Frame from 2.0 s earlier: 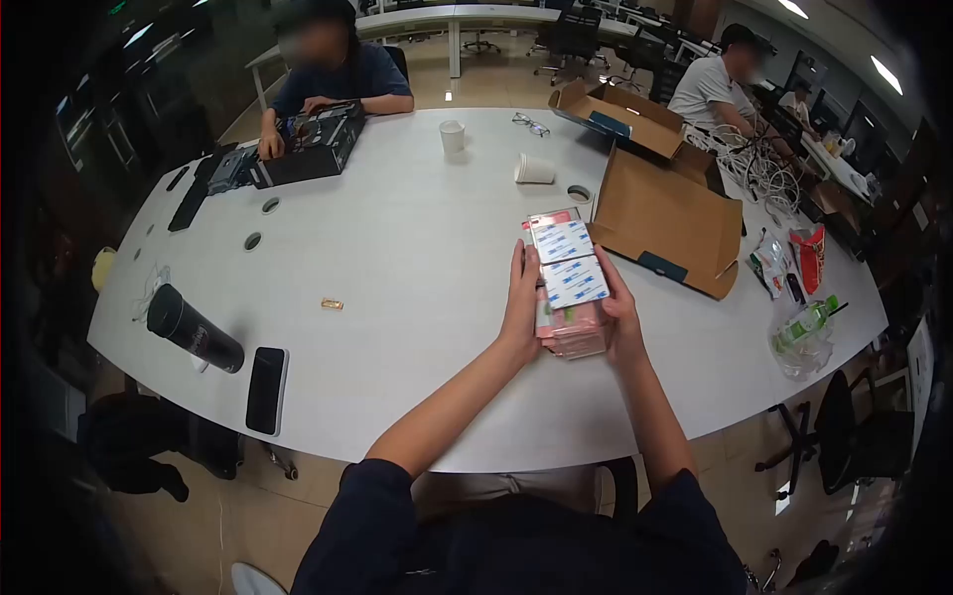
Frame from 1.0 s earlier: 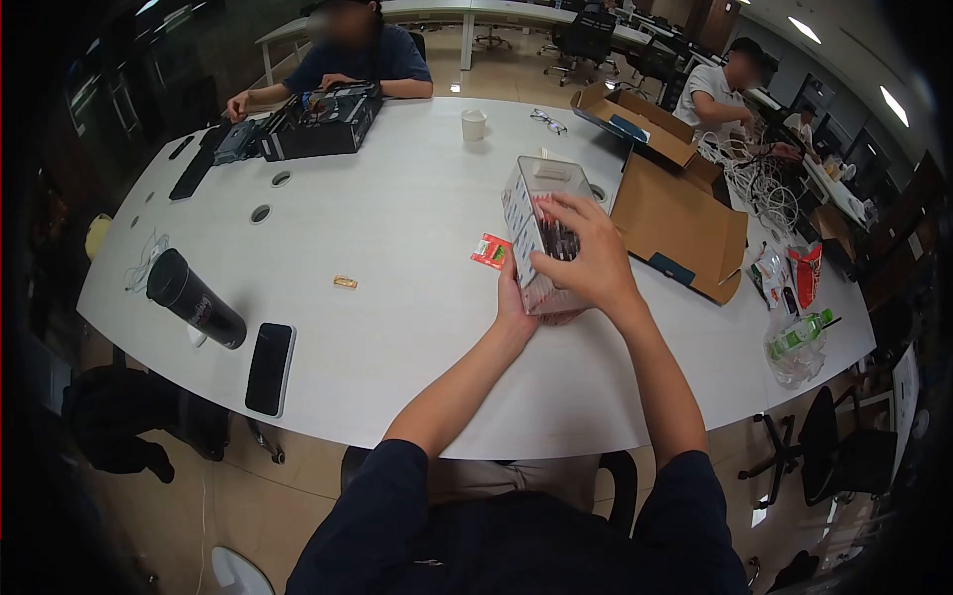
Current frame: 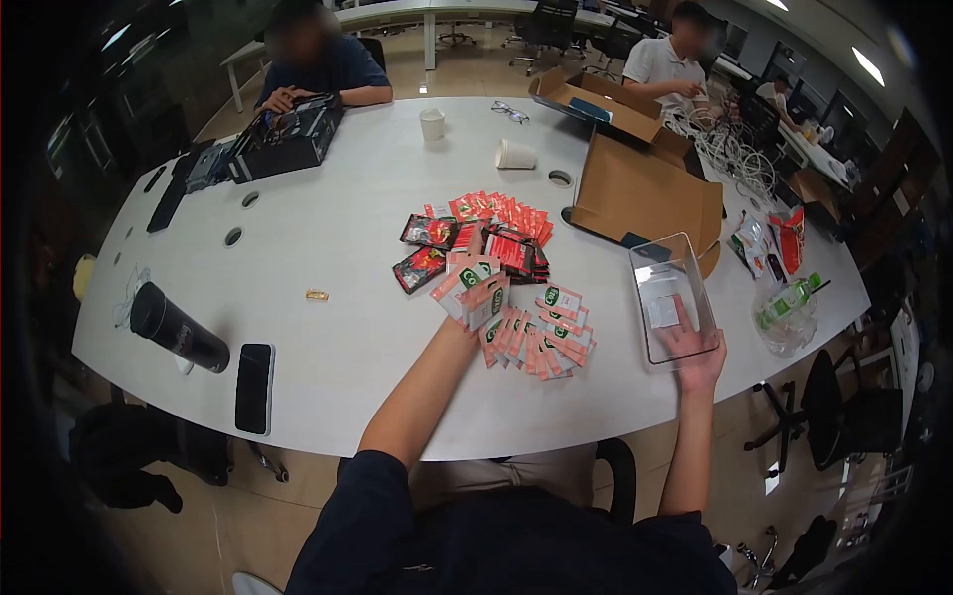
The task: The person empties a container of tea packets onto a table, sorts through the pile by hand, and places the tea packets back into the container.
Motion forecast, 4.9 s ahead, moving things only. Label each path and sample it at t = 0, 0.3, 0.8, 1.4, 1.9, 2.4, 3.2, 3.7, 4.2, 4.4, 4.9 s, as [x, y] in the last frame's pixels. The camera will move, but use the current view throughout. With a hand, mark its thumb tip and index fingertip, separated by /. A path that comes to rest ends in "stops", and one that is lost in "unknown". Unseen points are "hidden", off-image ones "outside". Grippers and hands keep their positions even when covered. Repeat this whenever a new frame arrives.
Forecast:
clear plastic container: [672, 297] [679, 318] [666, 326] stops
pile of red, pink and black tea packets: [499, 280] [502, 282] [503, 280] [489, 278] [470, 257] [454, 251] [450, 263] [451, 272] [458, 275] [462, 277] [465, 278]
left hand: [495, 239]/[509, 230] [488, 240]/[493, 235] [492, 378]/[497, 316] [465, 344]/[484, 265] [452, 299]/[467, 269] [424, 249]/[416, 237] [464, 290]/[431, 229] [431, 263]/[434, 228] [401, 236]/[395, 217] [406, 237]/[396, 214] [418, 252]/[418, 226]
right hand: [716, 332]/[699, 297] [715, 338]/[699, 311] [721, 326]/[698, 314] [522, 370]/[543, 289] [489, 317]/[486, 272] [482, 226]/[488, 213] [455, 247]/[473, 208] [455, 242]/[455, 206] [467, 232]/[463, 208] [471, 243]/[477, 218] [503, 246]/[509, 210]

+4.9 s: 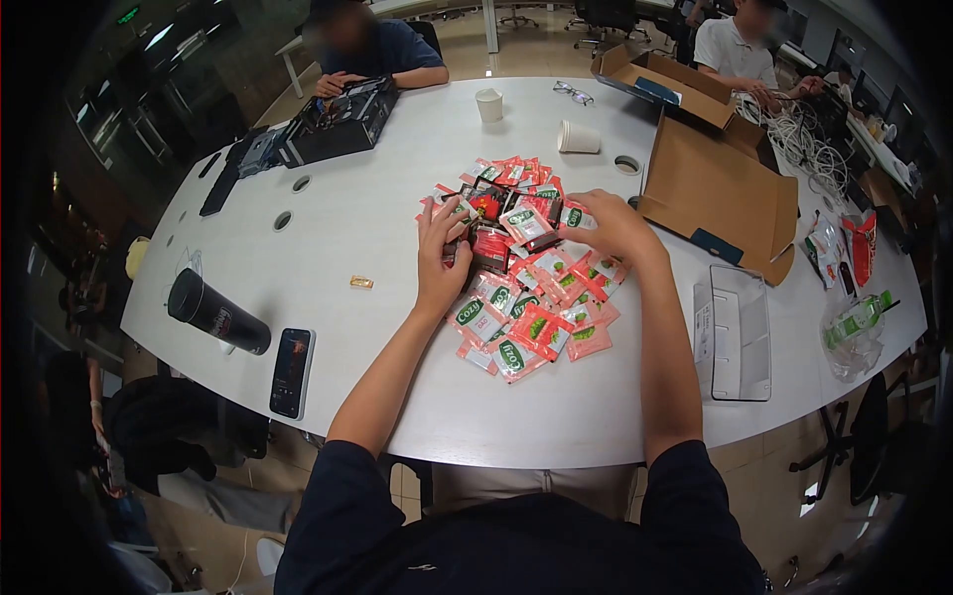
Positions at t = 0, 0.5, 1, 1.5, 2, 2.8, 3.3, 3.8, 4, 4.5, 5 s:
clear plastic container: [733, 335] [733, 335] [733, 335] [733, 335] [733, 335] [696, 301] [706, 296] stops
pile of red, pink and black tea packets: [521, 269] [520, 266] [520, 265] [520, 265] [520, 265] [520, 265] [520, 265] [520, 265] [518, 266] [493, 267] [524, 274]
left hand: [468, 241]/[468, 213] [470, 240]/[469, 220] [477, 245]/[473, 224] [473, 240]/[471, 222] [475, 243]/[471, 226] [479, 244]/[470, 225] [481, 246]/[473, 229] [490, 239]/[488, 227] [525, 189]/[520, 170] [532, 183]/[531, 166] [551, 246]/[555, 217]
right hand: [561, 238]/[570, 197] [559, 216]/[559, 175] unknown

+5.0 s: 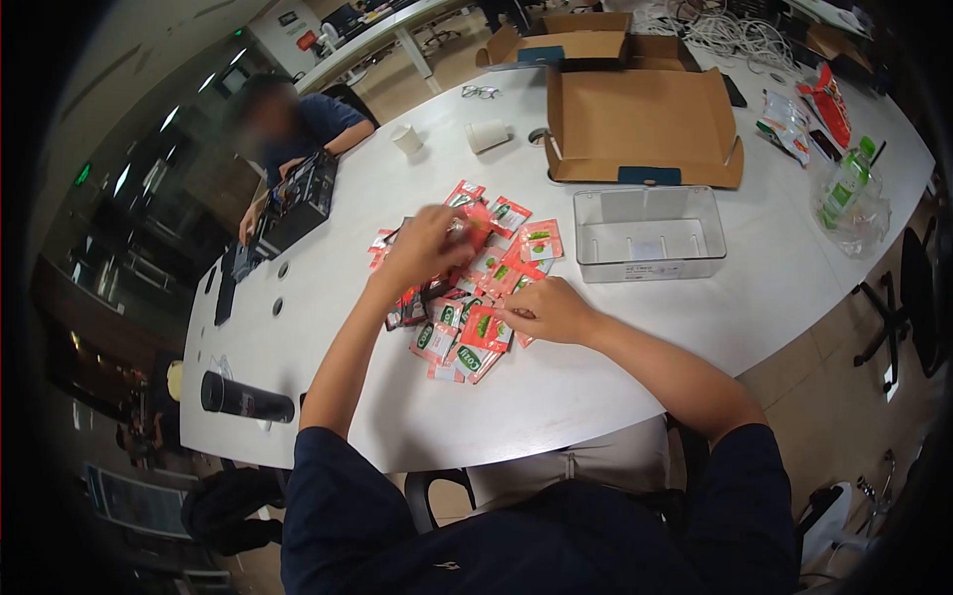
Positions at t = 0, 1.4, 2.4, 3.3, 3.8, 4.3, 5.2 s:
pile of red, pink and black tea packets: [465, 281] [465, 264] [460, 261] [470, 256] [470, 259] [476, 266] [482, 257]
left hand: [468, 249]/[463, 222] [502, 354]/[491, 307] [453, 300]/[418, 248] [394, 231]/[387, 230] [469, 267]/[453, 242] [450, 261]/[436, 242] [489, 283]/[496, 248]
right hand: [501, 315]/[519, 322] [512, 301]/[518, 299] [514, 295]/[515, 293] [510, 297]/[512, 296] [508, 304]/[513, 303] [506, 301]/[503, 290] [510, 285]/[513, 273]

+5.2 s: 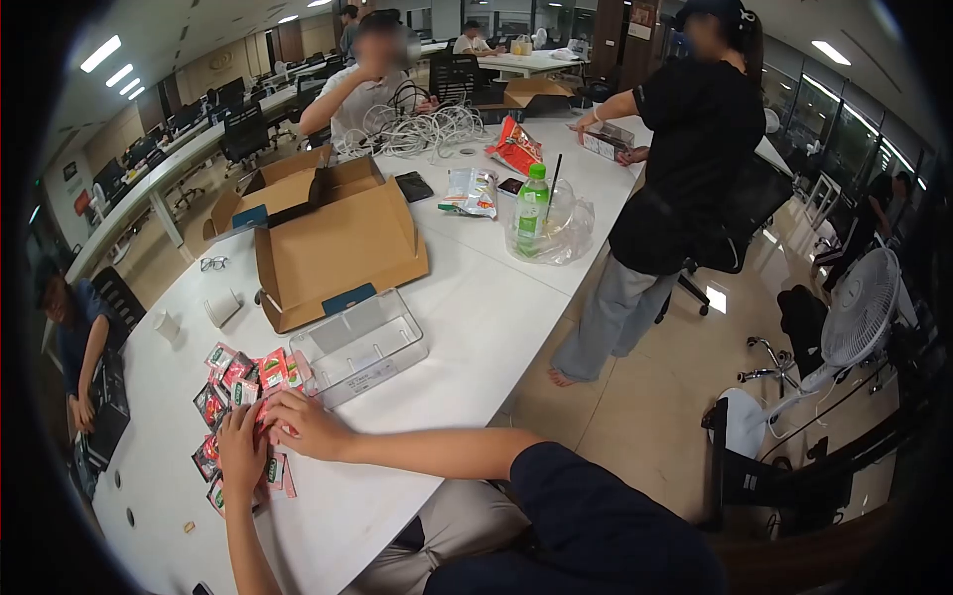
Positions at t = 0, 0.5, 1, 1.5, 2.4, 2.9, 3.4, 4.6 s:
pile of red, pink and black tea packets: [250, 416] [253, 417] [252, 424] [250, 427] [248, 431] [249, 431] [259, 422] [261, 435]
left hand: [264, 436]/[256, 405] [258, 455]/[237, 420] [249, 447]/[236, 410] [211, 421]/[201, 406] [219, 437]/[205, 414] [203, 429]/[196, 428] [220, 411]/[211, 404] [266, 449]/[244, 389]
right hand: [273, 431]/[271, 420] [279, 454]/[262, 431] [291, 427]/[272, 413] [288, 459]/[276, 440] [285, 463]/[272, 451] stops

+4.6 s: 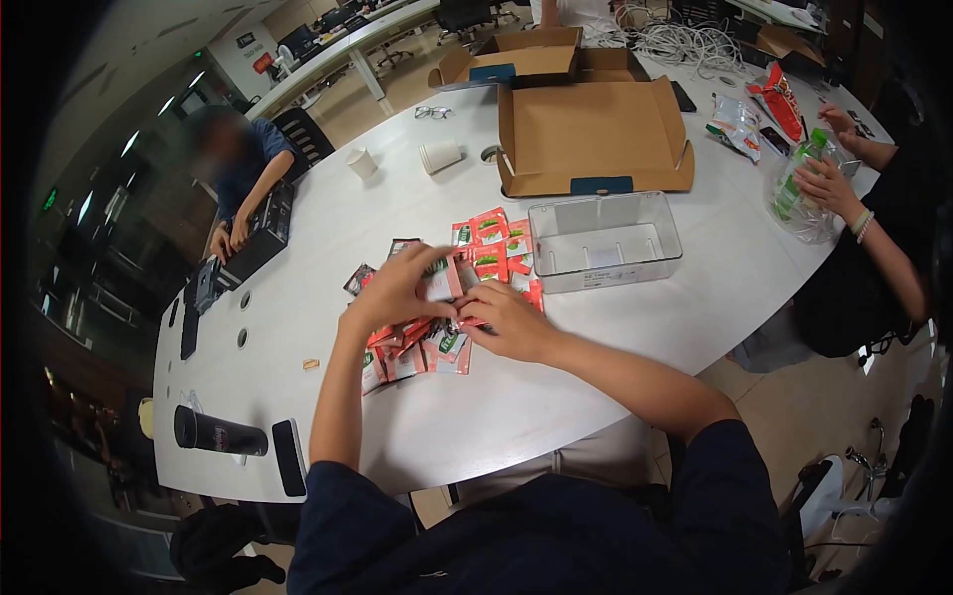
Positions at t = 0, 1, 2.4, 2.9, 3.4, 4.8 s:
pink and white Cozy tea packet: [372, 369] [372, 369] [371, 365] [358, 309] [386, 272] [386, 272]
pink strawberry tea packet: [405, 363] [405, 363] [401, 364] [370, 408] [387, 409] hidden
left hand: [452, 317]/[449, 247] outside [394, 387]/[393, 367] [318, 345]/[319, 322] [400, 429]/[386, 398] unknown
right hand: [468, 330]/[466, 320] [461, 377]/[456, 356] [466, 368]/[458, 354] [465, 365]/[457, 353] [466, 359]/[460, 349] unknown

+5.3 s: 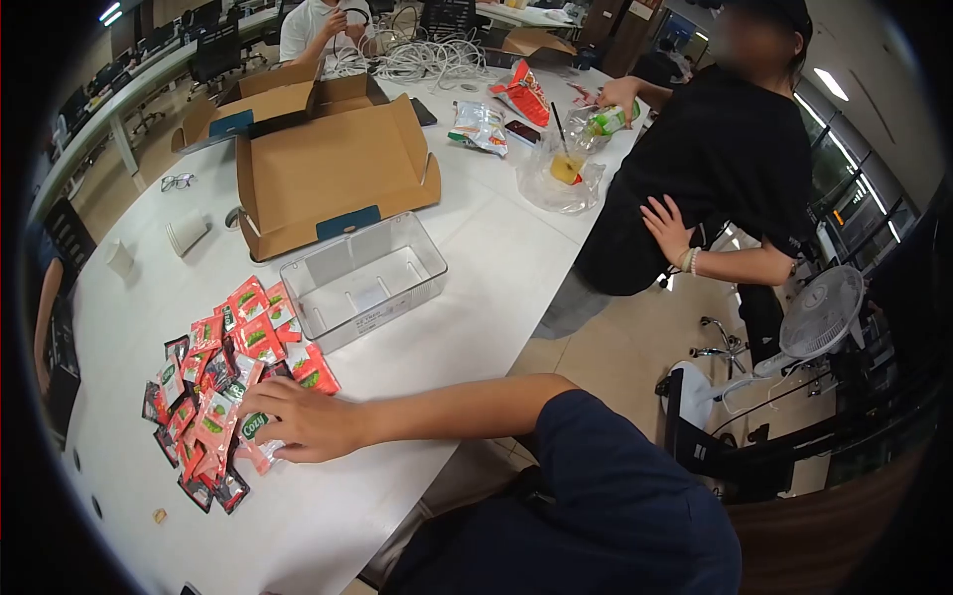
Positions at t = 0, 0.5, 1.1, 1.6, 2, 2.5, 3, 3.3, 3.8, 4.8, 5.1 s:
pile of red, pink and black tea packets: [231, 387] [231, 387] [231, 387] [231, 387] [231, 387] [231, 387] [231, 387] [232, 396] [224, 399] [204, 414] [204, 414]
black and red tea packet: hidden hidden hidden hidden hidden hidden hidden [211, 387] [216, 386] [186, 369] [191, 473]

